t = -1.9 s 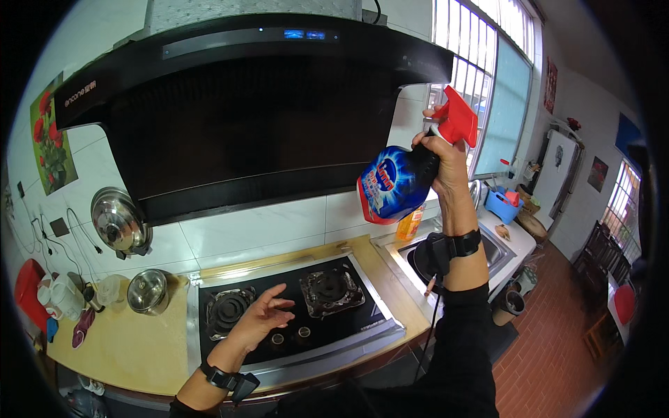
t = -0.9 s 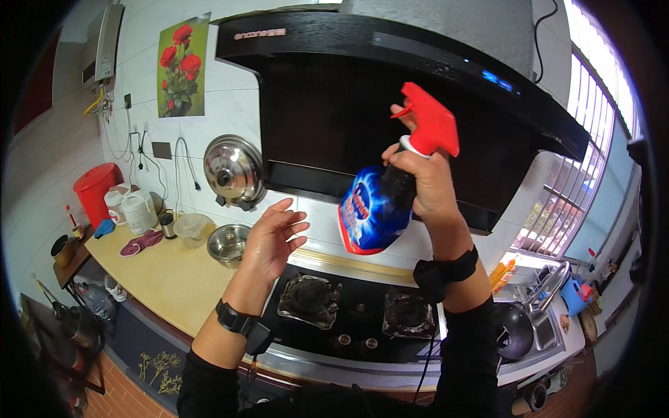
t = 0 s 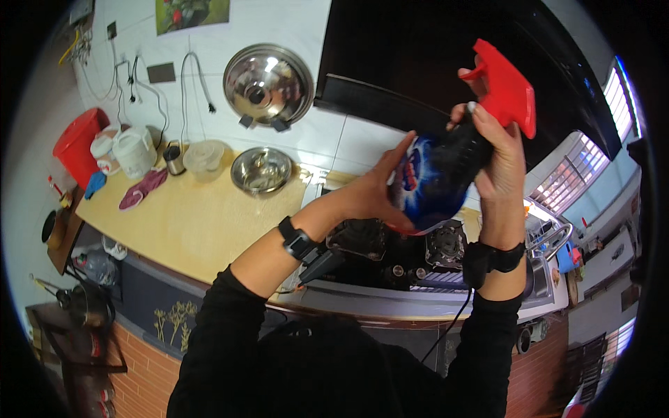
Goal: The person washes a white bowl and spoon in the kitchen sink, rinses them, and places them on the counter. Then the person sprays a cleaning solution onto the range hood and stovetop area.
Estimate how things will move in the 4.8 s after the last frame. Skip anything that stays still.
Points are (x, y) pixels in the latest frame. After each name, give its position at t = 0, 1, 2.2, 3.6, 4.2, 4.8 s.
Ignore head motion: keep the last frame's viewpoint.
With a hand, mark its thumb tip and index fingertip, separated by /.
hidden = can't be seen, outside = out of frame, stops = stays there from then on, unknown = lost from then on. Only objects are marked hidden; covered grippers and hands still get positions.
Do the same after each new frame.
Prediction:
blue spray bottle with red trigger: (452, 162) (380, 157) (259, 174) (216, 167) (345, 138) (436, 103)
stainless steel bowl: (261, 171) (261, 171) (250, 183) (161, 197) stops
left hand: (408, 229)/(409, 133) (275, 182)/(277, 182) (233, 198)/(239, 200) (165, 227)/(173, 229) (305, 169)/(322, 181) (371, 122)/(387, 133)
right hand: (477, 106)/(476, 69) (390, 122)/(403, 87) (265, 158)/(280, 135) (217, 151)/(230, 129) (355, 110)/(376, 86) (453, 75)/(466, 62)

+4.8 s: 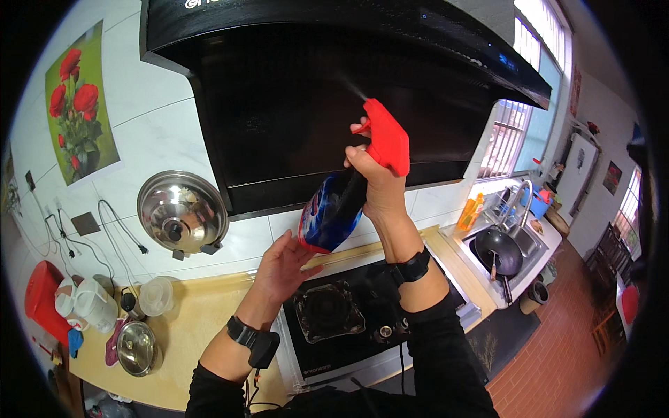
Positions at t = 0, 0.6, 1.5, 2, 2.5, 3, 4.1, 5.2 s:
blue spray bottle with red trigger: (345, 193) (282, 183) (449, 165) (493, 156) (489, 165) (488, 156) (313, 180) (476, 188)
left hand: (288, 231)/(310, 233) (235, 238)/(259, 230) (389, 188)/(404, 187) (458, 165)/(462, 167) (459, 179)/(463, 184) (447, 181)/(451, 181) (260, 250)/(282, 237) (435, 209)/(449, 212)
right hand: (351, 151)/(361, 121) (275, 141)/(283, 94) (467, 130)/(472, 119) (510, 132)/(513, 129) (502, 138)/(503, 134) (499, 133)/(500, 123) (311, 128)/(311, 102) (486, 159)/(489, 150)

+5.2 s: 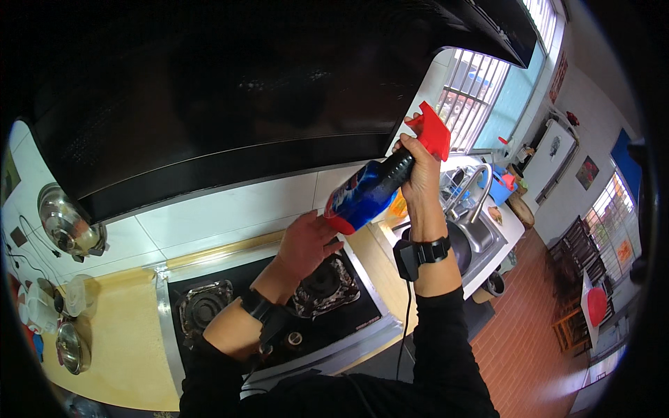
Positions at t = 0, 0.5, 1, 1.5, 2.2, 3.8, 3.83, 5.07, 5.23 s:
blue spray bottle with red trigger: (380, 183) (414, 175) (361, 213) (243, 249) (139, 288) (335, 238) (328, 240) (179, 277) (229, 254)
left hand: (310, 211)/(336, 215) (350, 196)/(374, 203) (309, 248)/(333, 249) (209, 297)/(236, 290) (130, 325)/(151, 320) (296, 266)/(317, 267) (289, 272)/(311, 274) (157, 311)/(176, 310) (187, 289)/(208, 287)
right hand: (401, 136)/(411, 121) (432, 139)/(439, 132) (365, 175)/(369, 161) (233, 213)/(233, 189) (123, 257)/(123, 231) (346, 200)/(347, 192) (332, 204)/(332, 193) (172, 243)/(176, 229) (237, 216)/(240, 208)

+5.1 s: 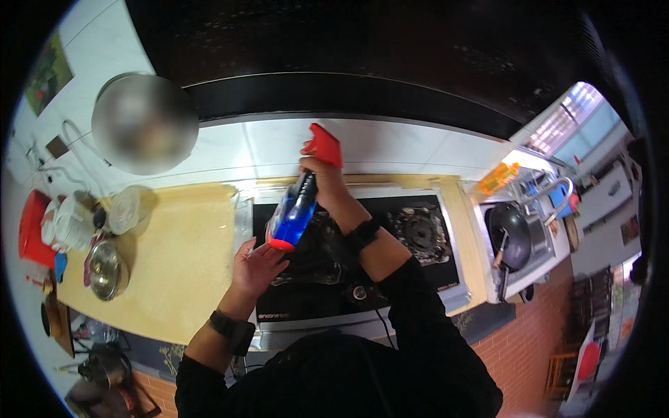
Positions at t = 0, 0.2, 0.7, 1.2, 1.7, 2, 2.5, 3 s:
blue spray bottle with red trigger: (299, 203) (366, 188) (473, 202) (467, 195) (469, 168) (497, 175) (488, 199) (461, 198)
left hand: (254, 238)/(276, 239) (307, 218)/(329, 220) (434, 213)/(443, 223) (424, 222)/(437, 227) (403, 206)/(420, 206) (425, 207)/(444, 211) (442, 244)/(448, 249) (508, 193)/(535, 171)
right hand: (301, 162)/(306, 147) (388, 151)/(391, 144) (492, 170)/(494, 166) (477, 160)/(477, 153) (486, 118)/(487, 105) (521, 123)/(518, 108) (491, 146)/(494, 139) (451, 145)/(452, 126)

